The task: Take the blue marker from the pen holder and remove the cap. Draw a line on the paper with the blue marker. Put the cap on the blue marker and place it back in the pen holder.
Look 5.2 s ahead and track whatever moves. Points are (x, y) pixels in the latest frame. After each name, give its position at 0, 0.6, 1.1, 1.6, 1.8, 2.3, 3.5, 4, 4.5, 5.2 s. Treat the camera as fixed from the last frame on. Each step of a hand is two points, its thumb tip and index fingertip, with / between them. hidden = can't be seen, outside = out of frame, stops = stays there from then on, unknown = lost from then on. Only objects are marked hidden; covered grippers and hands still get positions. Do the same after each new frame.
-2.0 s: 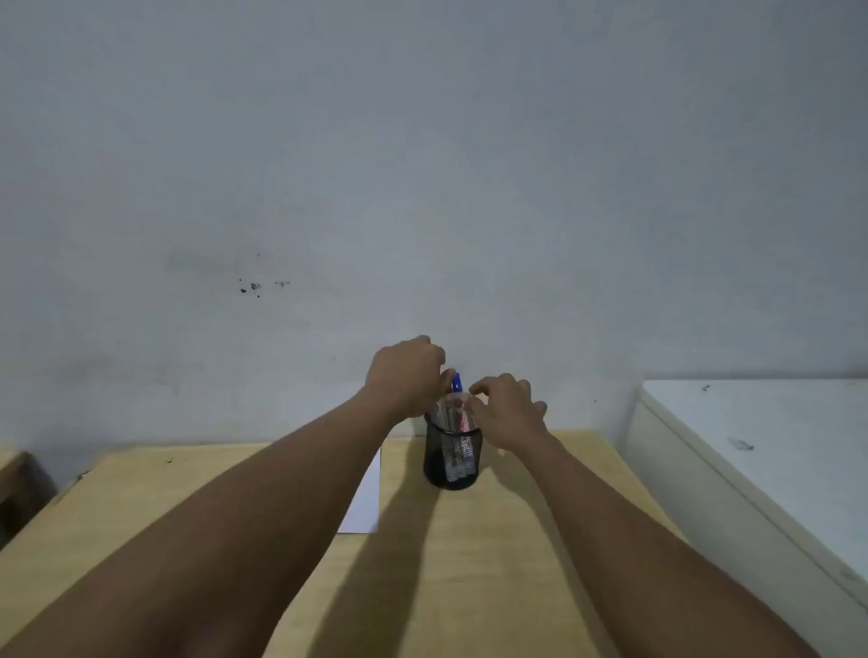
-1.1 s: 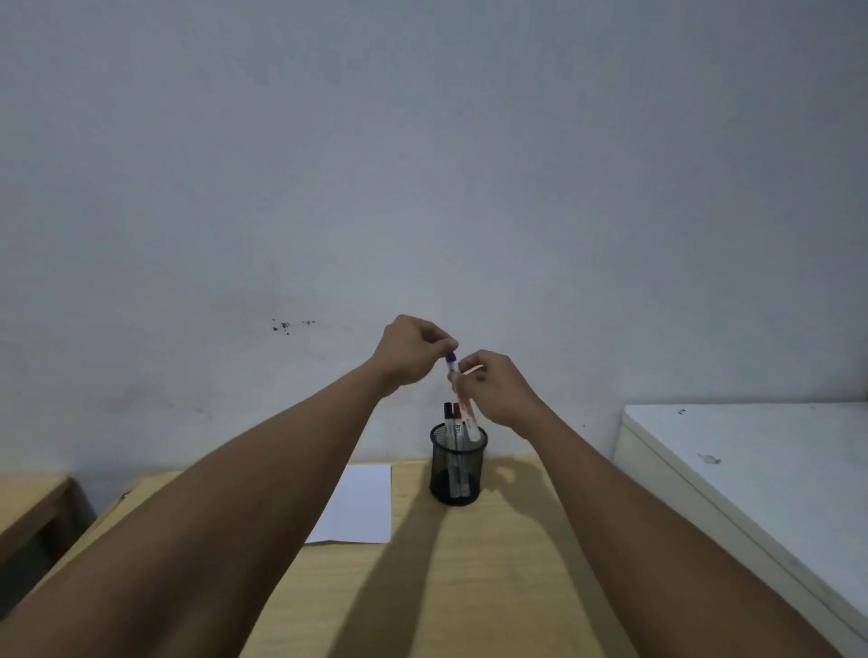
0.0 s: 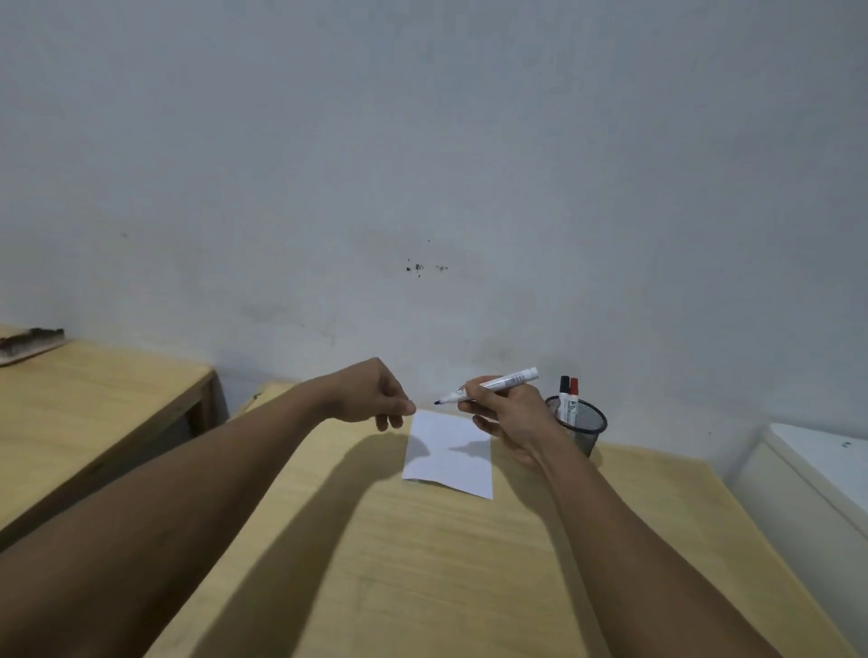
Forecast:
blue marker: (491, 385) (462, 393) (457, 398) (453, 397) (453, 397) (458, 396) (592, 395) (636, 376) (656, 354) (618, 372)
blue marker cap: (452, 400) (414, 442) (415, 442) (415, 442) (415, 441) (415, 441) (480, 410) (531, 378) (575, 360) (626, 334)
left hand: (411, 408)/(405, 420) (421, 444)/(416, 444) (421, 443)/(418, 430) (424, 443)/(419, 431) (424, 443)/(419, 431) (422, 442)/(418, 429) (491, 420)/(489, 405) (545, 392)/(541, 376) (593, 362)/(581, 353) (625, 338)/(611, 316)
right hand: (465, 388)/(465, 387) (433, 398)/(435, 399) (429, 404)/(431, 407) (426, 402)/(429, 406) (425, 402)/(429, 406) (427, 403)/(431, 404) (547, 387)/(544, 395) (583, 368)/(580, 377) (612, 335)/(592, 362) (617, 358)/(624, 351)

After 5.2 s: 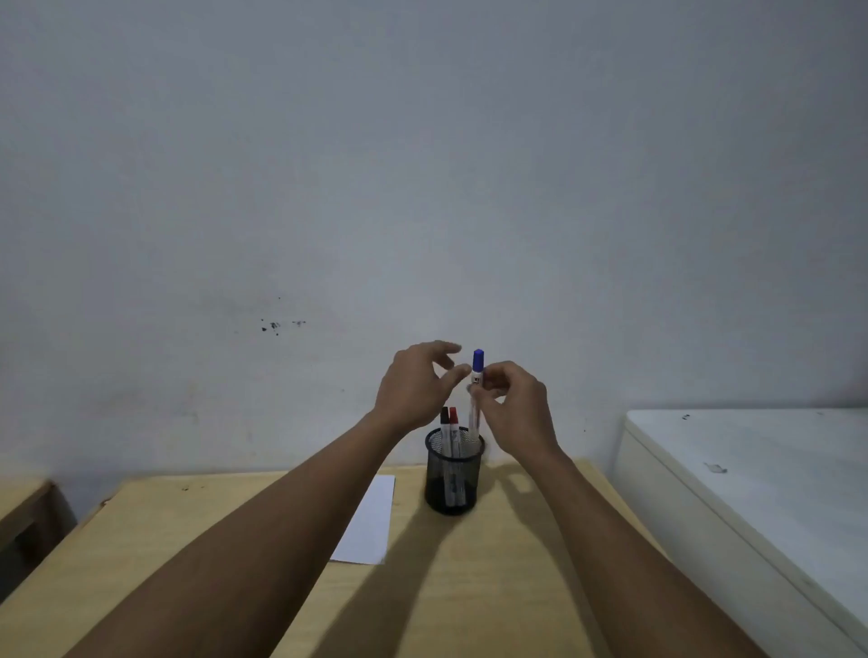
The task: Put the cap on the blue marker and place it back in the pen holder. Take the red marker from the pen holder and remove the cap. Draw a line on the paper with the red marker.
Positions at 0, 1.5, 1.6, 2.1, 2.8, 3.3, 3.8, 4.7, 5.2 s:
blue marker: (476, 397) (458, 457) stops
blue marker cap: (477, 360) (457, 414) stops
red marker: (457, 454) (445, 346) (444, 343) (375, 379) (361, 447) (353, 452) stops
red marker cap: (453, 415) (401, 332) (391, 348) (316, 397) (298, 507) (307, 520) stops
left hand: (471, 365)/(460, 346) (399, 323)/(397, 319) (390, 346)/(384, 337) (314, 408)/(315, 399) (304, 504)/(301, 506) (310, 516)/(304, 519) (312, 516)/(310, 499) (311, 519)/(309, 509) (311, 517)/(309, 509)
right hand: (471, 385)/(478, 376) (464, 350)/(472, 348) (459, 335)/(464, 334) (346, 378)/(343, 382) (329, 447)/(337, 453) (325, 465)/(333, 468) (320, 461)/(328, 460) stops

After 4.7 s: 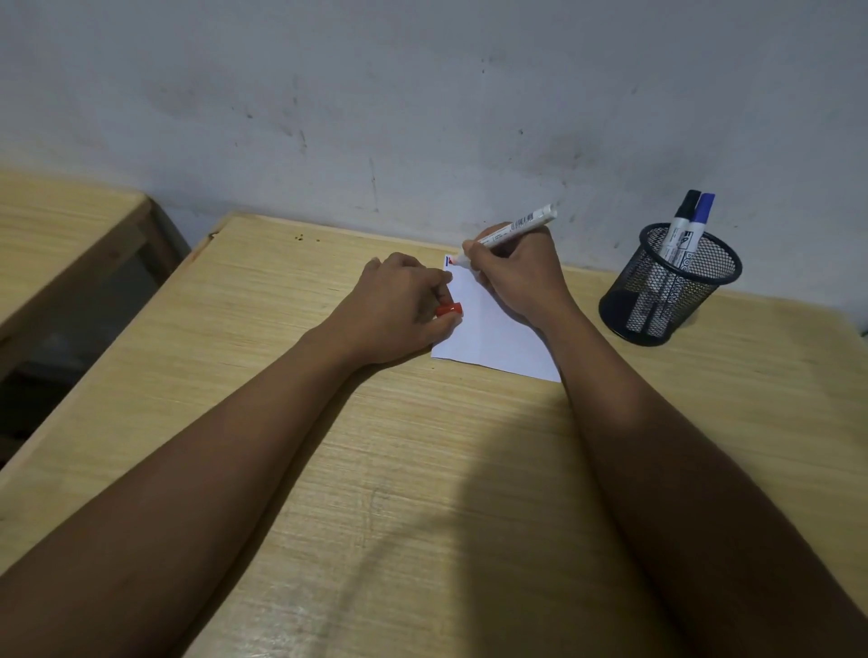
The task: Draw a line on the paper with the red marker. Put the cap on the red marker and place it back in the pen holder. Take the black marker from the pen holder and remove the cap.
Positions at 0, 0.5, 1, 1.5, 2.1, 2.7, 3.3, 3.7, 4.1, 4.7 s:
red marker: (507, 233) (516, 229) (712, 149) outside hidden outside (744, 216) (694, 272) (679, 272) (679, 272)
red marker cap: (449, 311) (448, 309) (481, 261) outside outside outside (775, 157) (724, 210) (701, 205) (701, 205)
black marker: (663, 263) (663, 263) (663, 263) (663, 263) (663, 263) (663, 263) (663, 263) (665, 265) (717, 184) outside
black marker cap: (689, 204) (689, 204) (689, 204) (689, 204) (689, 204) (689, 204) (689, 204) (689, 205) (730, 102) outside
left hand: (458, 313)/(448, 297) (458, 311)/(448, 297) (492, 270)/(486, 270) outside outside outside (702, 206)/(705, 159) (694, 217)/(699, 180) (738, 118)/(742, 75) outside
right hand: (466, 242)/(475, 241) (472, 237)/(477, 241) (641, 149)/(633, 158) outside unknown

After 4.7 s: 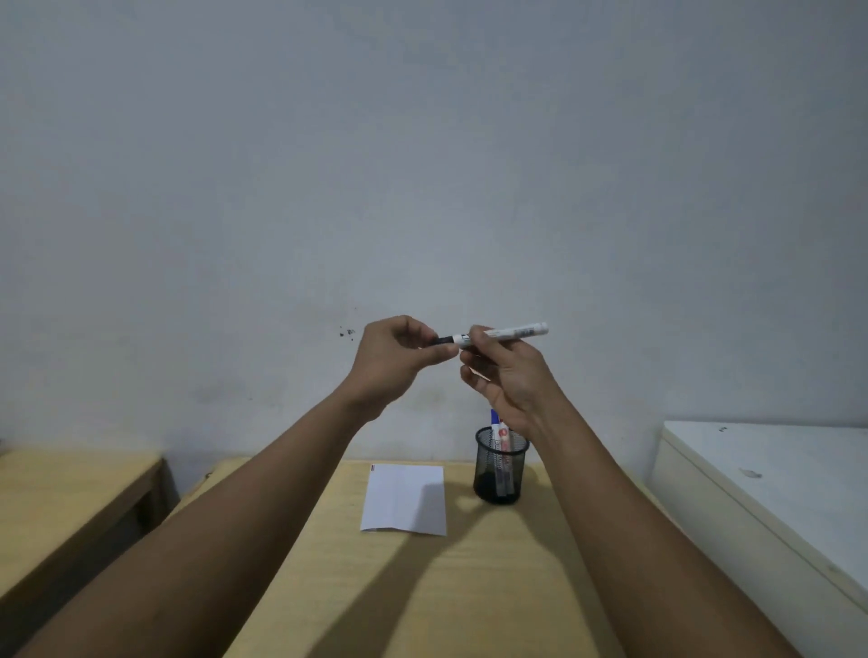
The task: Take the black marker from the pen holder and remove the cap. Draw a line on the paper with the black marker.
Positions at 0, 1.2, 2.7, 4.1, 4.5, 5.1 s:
black marker: (488, 336) (446, 354) (410, 439) stops
black marker cap: (441, 342) (382, 395) (372, 488) stops
left hand: (454, 350)/(436, 346) (386, 395)/(384, 408) (378, 488)/(372, 486) stops
right hand: (470, 333)/(469, 335) (421, 352)/(423, 366) (386, 449)/(390, 454) (386, 448)/(389, 453) (385, 449)/(389, 453) (385, 451)/(389, 460)

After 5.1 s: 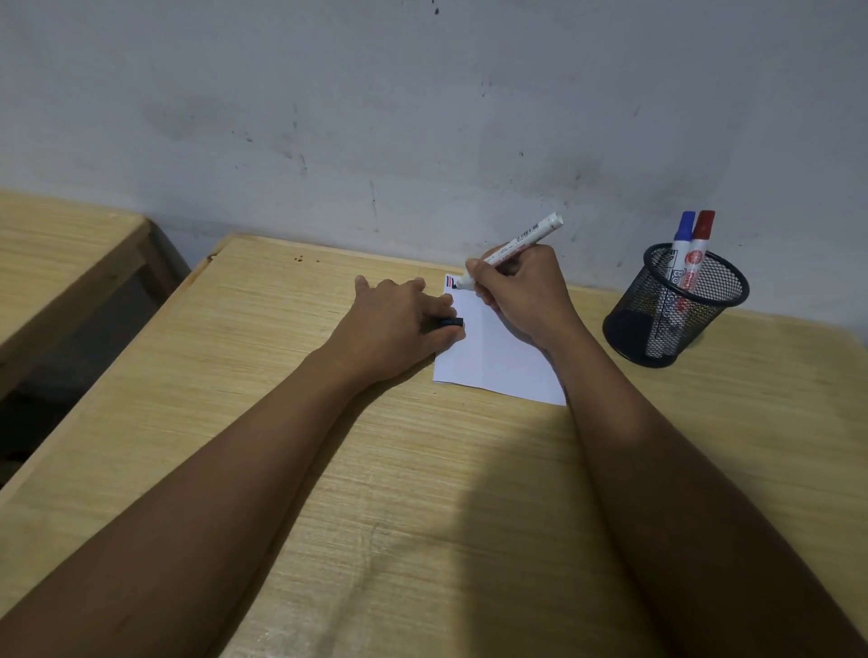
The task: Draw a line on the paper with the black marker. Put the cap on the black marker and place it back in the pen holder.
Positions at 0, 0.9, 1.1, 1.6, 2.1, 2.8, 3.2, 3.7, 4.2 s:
black marker: (511, 250) (748, 191) outside hidden hidden hidden outside (772, 251) (731, 289)
black marker cap: (452, 322) (453, 311) (505, 270) outside outside outside outside (771, 178) (724, 224)
left hand: (464, 327)/(456, 311) (467, 314)/(474, 319) (522, 279)/(522, 276) outside outside outside outside/(834, 155) (705, 332)/(674, 274) (702, 332)/(679, 267)
right hand: (471, 261)/(475, 275) (634, 202)/(634, 216) (738, 194)/(728, 213) unknown

